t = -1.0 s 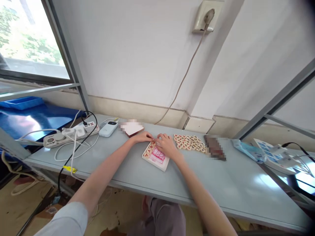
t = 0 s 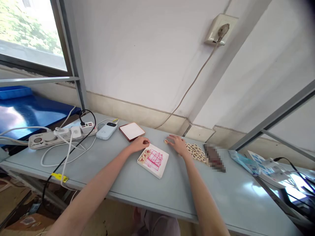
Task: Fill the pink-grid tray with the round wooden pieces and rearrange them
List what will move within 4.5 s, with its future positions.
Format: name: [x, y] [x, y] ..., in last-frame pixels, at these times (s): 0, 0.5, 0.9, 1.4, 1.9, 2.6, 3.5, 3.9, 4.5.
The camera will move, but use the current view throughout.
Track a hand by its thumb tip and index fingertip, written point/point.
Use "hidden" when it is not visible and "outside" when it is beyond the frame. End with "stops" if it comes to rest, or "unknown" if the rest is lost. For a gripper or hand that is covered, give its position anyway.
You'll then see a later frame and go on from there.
round wooden piece: hidden hidden hidden [154, 147] [175, 146] hidden hidden hidden hidden
round wooden piece: hidden hidden hidden hidden [140, 156] [140, 156] [142, 156] [147, 155] [175, 155]
right hand: [168, 141]/[167, 137] [172, 145]/[170, 142] [154, 149]/[151, 145] [154, 148]/[151, 144] [173, 145]/[168, 144] [160, 148]/[156, 140] [146, 160]/[143, 156] [150, 156]/[149, 152] [177, 155]/[176, 154]

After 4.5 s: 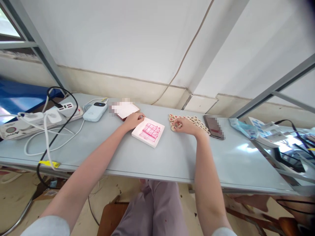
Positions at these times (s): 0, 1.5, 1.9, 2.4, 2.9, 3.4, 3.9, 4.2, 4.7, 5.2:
folded pink-grid sheet: [150, 132] [151, 135] [166, 133] [183, 158] [182, 156] [176, 155] [150, 132] stops
left hand: [144, 118]/[145, 119] [144, 118]/[145, 119] [144, 118]/[145, 119] [142, 113]/[144, 109] [141, 112]/[143, 111] [146, 118]/[148, 117] [152, 122]/[150, 118] [151, 122]/[151, 119] [150, 124]/[145, 123] [149, 126]/[146, 124]
right hand: [175, 129]/[174, 128] [151, 139]/[147, 129] [166, 131]/[165, 131] [194, 153]/[192, 144] [187, 156]/[176, 142] [178, 149]/[177, 145] [152, 126]/[151, 121] [152, 125]/[152, 119] [153, 127]/[151, 121] [154, 129]/[150, 122]

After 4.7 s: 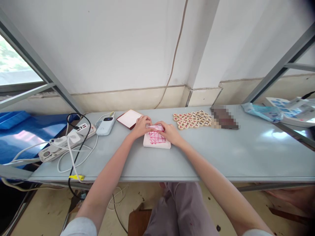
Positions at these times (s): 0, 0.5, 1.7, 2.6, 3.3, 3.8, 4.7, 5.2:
white square tray: [157, 137] [157, 138] [157, 139] [160, 139] [160, 137] [161, 138] [165, 142] [164, 142]
folded pink-grid sheet: [157, 135] [157, 136] [158, 143] [159, 145] [158, 148] stops
left hand: [155, 128]/[151, 128] [154, 130]/[152, 129] [155, 130]/[152, 130] [156, 132]/[158, 127] [155, 126]/[155, 125] [154, 126]/[154, 128] [154, 128]/[155, 132] [159, 130]/[160, 129]
right hand: [159, 130]/[156, 125] [160, 132]/[155, 126] [164, 134]/[163, 135] [165, 135]/[159, 131] [173, 119]/[168, 118] [174, 123]/[174, 121] [159, 132]/[158, 129] [179, 125]/[176, 122]

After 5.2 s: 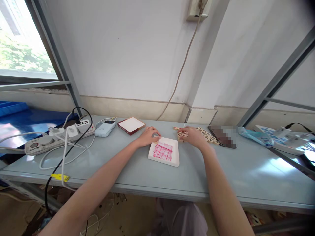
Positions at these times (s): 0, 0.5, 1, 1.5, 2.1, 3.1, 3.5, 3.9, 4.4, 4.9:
round wooden piece: [180, 134] [172, 134] [161, 140] hidden hidden hidden hidden hidden hidden [156, 138]
round wooden piece: hidden hidden hidden [180, 134] [163, 139] stops
round wooden piece: hidden hidden hidden hidden hidden [179, 136] [172, 135] [168, 139] [167, 138] [170, 141]
right hand: [180, 136]/[177, 133] [173, 136]/[172, 134] [165, 140]/[162, 131] [180, 136]/[180, 134] [165, 140]/[165, 137] [180, 138]/[179, 137] [173, 136]/[172, 135] [169, 141]/[167, 139] [170, 137]/[169, 139] [186, 138]/[187, 139]

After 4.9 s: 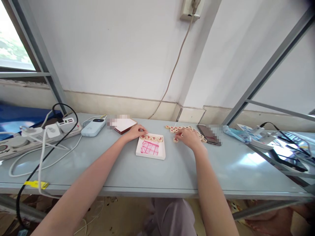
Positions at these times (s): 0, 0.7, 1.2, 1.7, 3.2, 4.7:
white square tray: [151, 146] [156, 150] [158, 149] [156, 149] [156, 153] [154, 145]
round wooden piece: [176, 140] [146, 144] [146, 142] [146, 142] hidden hidden
left hand: [149, 133]/[148, 134] [149, 136]/[149, 137] [151, 139]/[151, 136] [149, 145]/[152, 137] [152, 137]/[151, 137] [147, 133]/[150, 134]
right hand: [177, 137]/[177, 138] [146, 146]/[146, 144] [161, 135]/[158, 133] [172, 134]/[171, 136] [154, 147]/[154, 146] [157, 143]/[155, 139]

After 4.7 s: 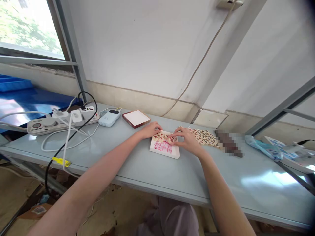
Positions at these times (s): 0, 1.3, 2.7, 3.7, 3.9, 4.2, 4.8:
left hand: [160, 131]/[162, 132] [169, 140]/[168, 134] [167, 141]/[168, 131] [166, 135]/[166, 131] [163, 131]/[160, 130] [160, 132]/[155, 132] [157, 127]/[155, 129]
right hand: [170, 142]/[168, 139] [173, 139]/[173, 139] [171, 145]/[172, 141] [192, 137]/[192, 135] [197, 140]/[196, 140] stops

